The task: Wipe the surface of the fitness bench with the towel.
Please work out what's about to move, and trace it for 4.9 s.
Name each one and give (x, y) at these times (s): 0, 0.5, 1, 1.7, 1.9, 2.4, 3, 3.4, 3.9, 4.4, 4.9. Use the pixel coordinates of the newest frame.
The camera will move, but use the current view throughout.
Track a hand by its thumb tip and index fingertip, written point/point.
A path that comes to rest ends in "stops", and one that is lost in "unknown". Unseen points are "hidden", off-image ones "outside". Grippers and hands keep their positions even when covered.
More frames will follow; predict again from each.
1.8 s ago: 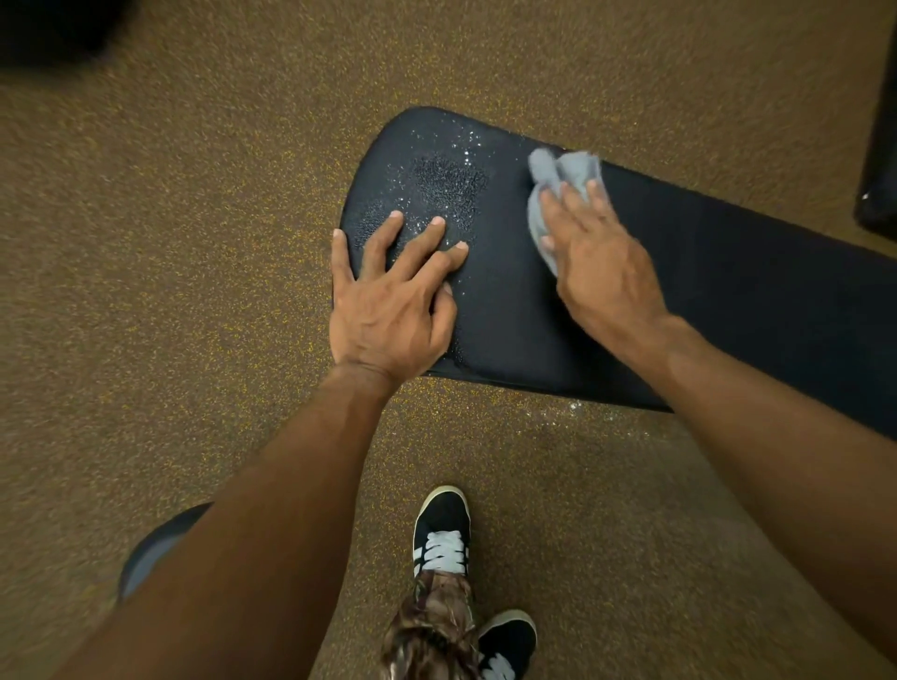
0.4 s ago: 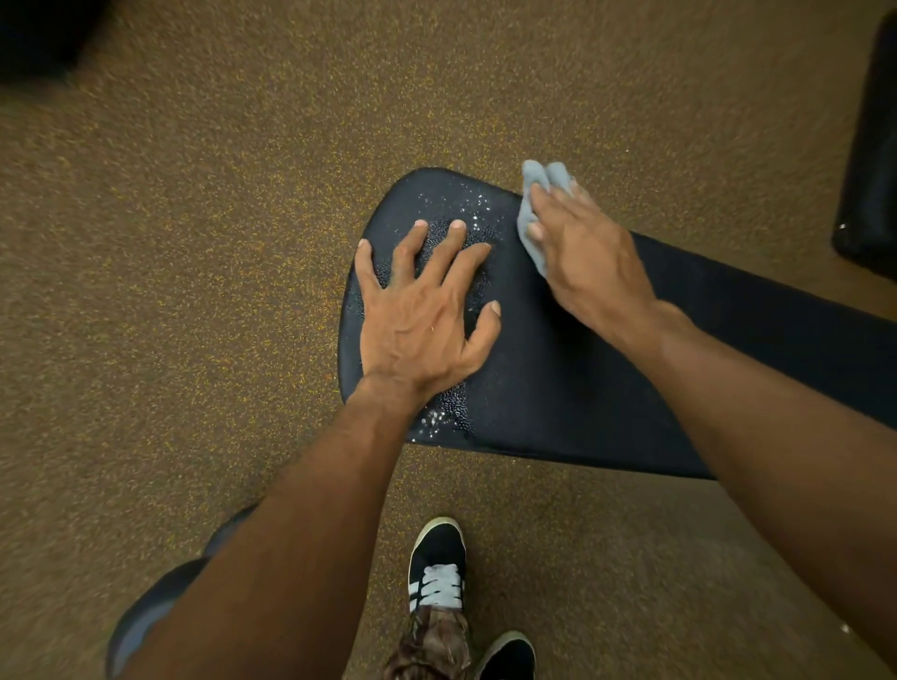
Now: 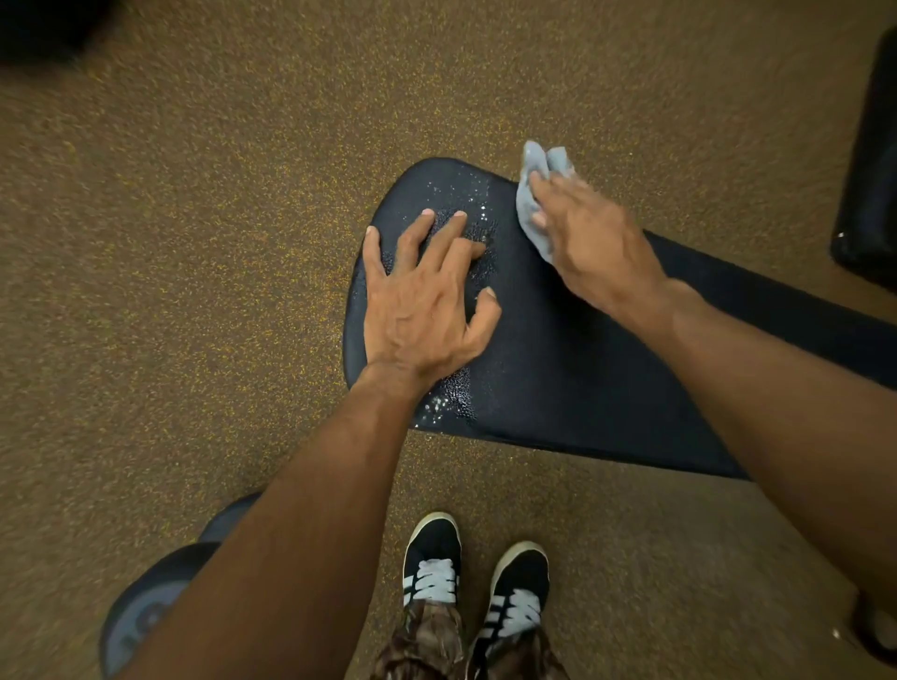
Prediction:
light gray-blue towel: (544, 193) (567, 202) (552, 173) (472, 169) (496, 198) (489, 187) (472, 196) (452, 175) (452, 179) (449, 194) (458, 210)
left hand: (486, 288)/(471, 253) (483, 292)/(466, 258) (480, 294)/(467, 258) (471, 296)/(459, 265) (470, 297)/(461, 267) (460, 287)/(444, 268) (457, 282)/(439, 269) (455, 282)/(439, 270) (454, 280)/(436, 270) (445, 270)/(423, 269) (419, 263)/(407, 263)
right hand: (547, 211)/(538, 178) (571, 209)/(565, 185) (538, 208)/(529, 185) (466, 209)/(454, 176) (519, 223)/(489, 186) (481, 209)/(473, 175) (476, 220)/(461, 193) (445, 189)/(440, 168) (462, 215)/(443, 189) (457, 215)/(438, 199) (484, 223)/(452, 204)

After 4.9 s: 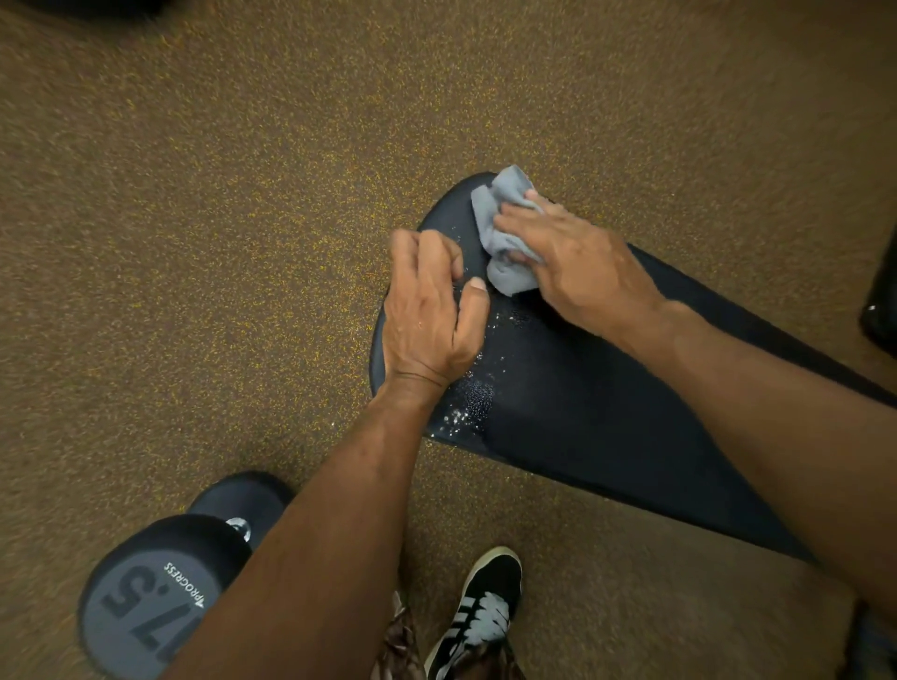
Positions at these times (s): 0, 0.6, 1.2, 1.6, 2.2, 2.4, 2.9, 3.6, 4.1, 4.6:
light gray-blue towel: (509, 229) (562, 233) (543, 259) (551, 257) (554, 197) (548, 220) (529, 242) (551, 220) (545, 244) (543, 168)
left hand: (465, 276)/(452, 274) (494, 240)/(484, 191) (493, 197)/(491, 201) (476, 179)/(496, 206) (561, 101)/(530, 129) (520, 229)/(503, 254) (484, 218)/(474, 146) (450, 197)/(439, 190) (493, 187)/(505, 200) (445, 314)/(452, 284)
right hand: (533, 245)/(503, 221) (593, 174)/(557, 195) (599, 166)/(579, 236) (603, 185)/(575, 226) (613, 198)/(591, 187) (678, 172)/(655, 204) (603, 229)/(599, 220) (635, 234)/(644, 225) (610, 188)/(604, 208) (543, 201)/(533, 163)

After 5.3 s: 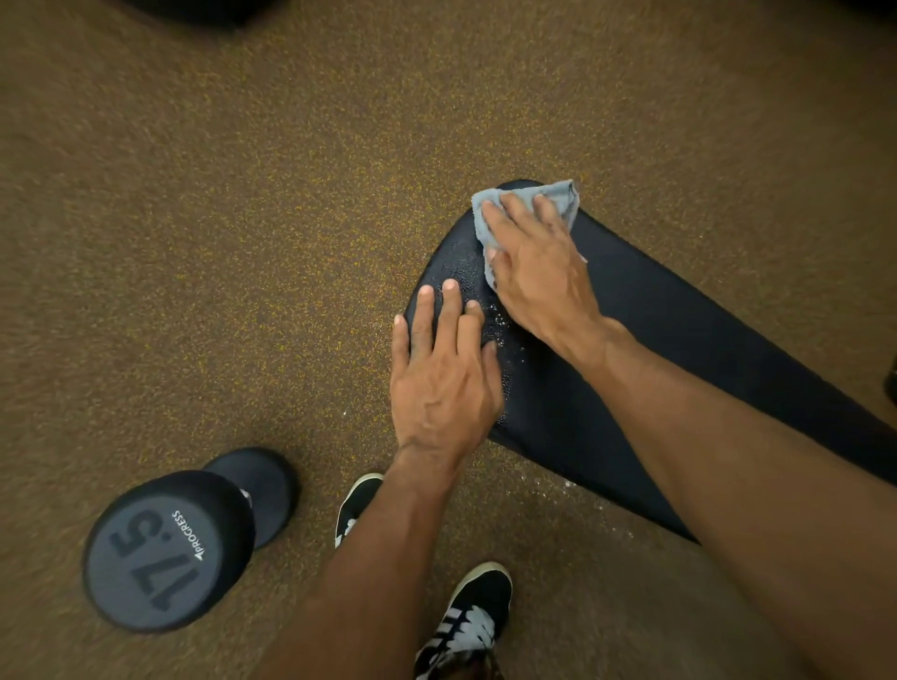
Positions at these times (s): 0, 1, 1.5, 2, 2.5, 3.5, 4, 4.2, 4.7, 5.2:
light gray-blue towel: (524, 227) (497, 246) (515, 276) (538, 296) (522, 295) (498, 303) (468, 309) (481, 294) (480, 304) (487, 351)
left hand: (484, 345)/(464, 309) (482, 343)/(463, 308) (482, 345)/(465, 318) (482, 345)/(462, 324) (471, 354)/(456, 332) (484, 402)/(453, 365) (467, 394)/(451, 363) (469, 393)/(452, 363) (456, 426)/(444, 367) (460, 345)/(461, 310)
right hand: (494, 248)/(490, 205) (488, 283)/(463, 255) (529, 314)/(489, 281) (556, 327)/(520, 293) (541, 325)/(513, 285) (470, 354)/(474, 291) (466, 347)/(439, 312) (495, 321)/(468, 283) (484, 333)/(456, 296) (512, 393)/(499, 357)

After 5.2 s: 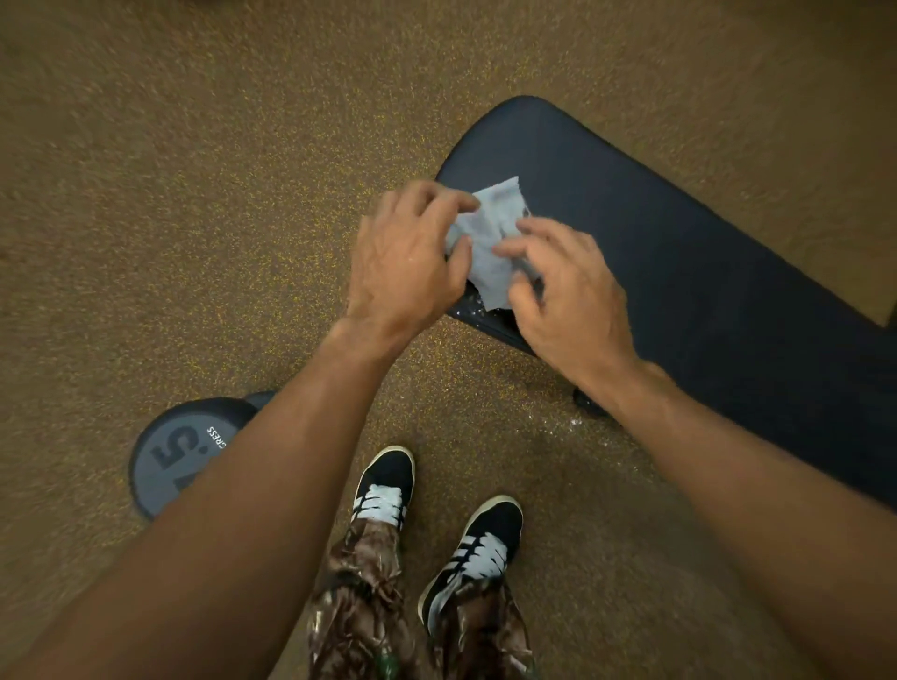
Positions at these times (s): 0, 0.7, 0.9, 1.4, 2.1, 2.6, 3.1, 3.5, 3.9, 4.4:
light gray-blue towel: (493, 241) (493, 230) (488, 231) (480, 263) (483, 284) (473, 258) (459, 291) (460, 298) (450, 296) (439, 300)
left hand: (468, 236)/(468, 208) (514, 259)/(518, 205) (492, 260)/(507, 210) (463, 287)/(499, 238) (469, 323)/(501, 284) (497, 313)/(499, 261) (447, 327)/(467, 284) (453, 338)/(471, 293) (441, 336)/(456, 286) (431, 342)/(440, 303)
right hand: (517, 276)/(505, 246) (520, 385)/(538, 319) (513, 371)/(538, 306) (511, 372)/(539, 303) (506, 378)/(538, 306) (499, 367)/(539, 305) (501, 374)/(539, 305) (497, 378)/(538, 307) stops

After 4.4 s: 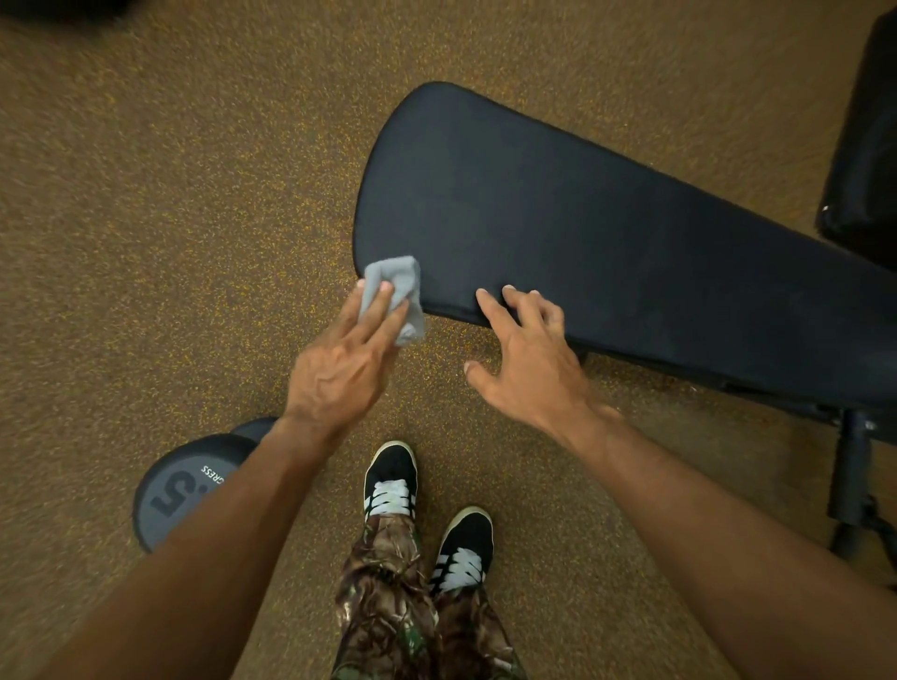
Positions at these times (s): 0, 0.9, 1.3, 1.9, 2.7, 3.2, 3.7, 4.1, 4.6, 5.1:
light gray-blue towel: (392, 297) (467, 248) (474, 257) (515, 284) (517, 252) (407, 340) (428, 281) (449, 274) (584, 324) (681, 313)
left hand: (394, 338)/(395, 299) (469, 284)/(477, 253) (441, 194)/(411, 155) (502, 226)/(490, 206) (417, 183)/(422, 176) (386, 188)/(402, 178) (402, 210)/(420, 191) (336, 218)/(348, 196) (485, 268)/(481, 245) (544, 300)/(534, 264)
right hand: (465, 361)/(487, 284) (486, 193)/(454, 219) (488, 202)/(478, 207) (562, 213)/(572, 225) (510, 276)/(506, 233) (433, 337)/(425, 311) (436, 333)/(397, 300) (429, 318)/(407, 287) (603, 317)/(580, 287) (641, 326)/(642, 300)

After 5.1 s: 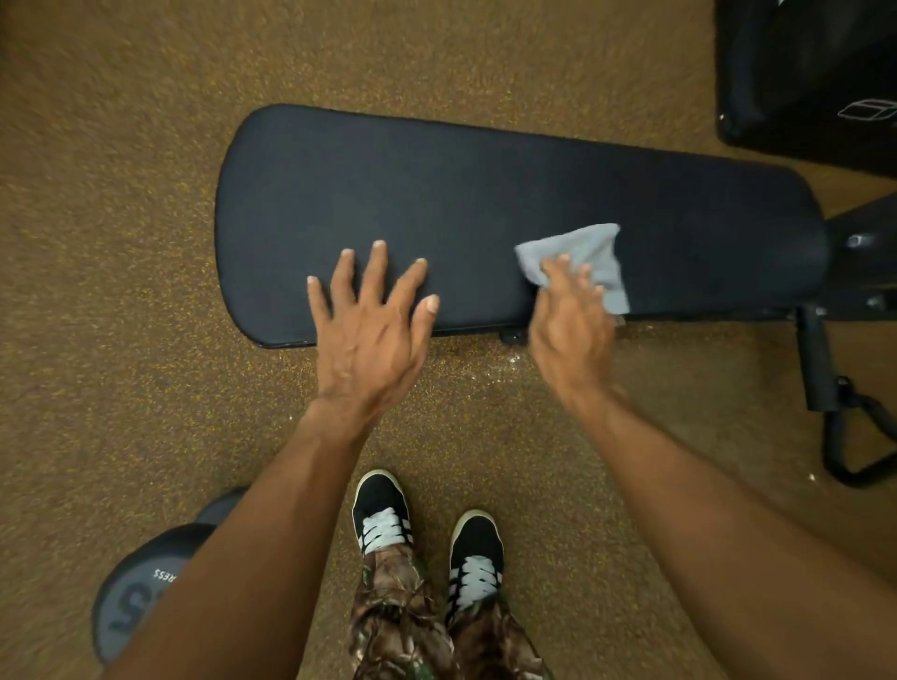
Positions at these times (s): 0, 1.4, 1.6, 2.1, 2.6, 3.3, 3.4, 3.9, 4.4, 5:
light gray-blue towel: (577, 268) (691, 281) (839, 232) (606, 241) (688, 181) (610, 336) (642, 338) (782, 305) (816, 326) outside
left hand: (430, 298)/(416, 263) (655, 300)/(631, 250) (657, 300)/(623, 251) (588, 219)/(562, 202) (452, 255)/(458, 209) (640, 263)/(620, 245) (689, 294)/(664, 279) (848, 308)/(787, 283) (764, 247)/(764, 267) outside/(891, 224)
right hand: (543, 293)/(539, 265) (733, 254)/(719, 248) (884, 206)/(866, 195) (570, 279)/(570, 241) (704, 176)/(683, 163) (632, 297)/(613, 291) (671, 294)/(654, 290) (801, 261)/(771, 244) (887, 348)/(875, 329) outside

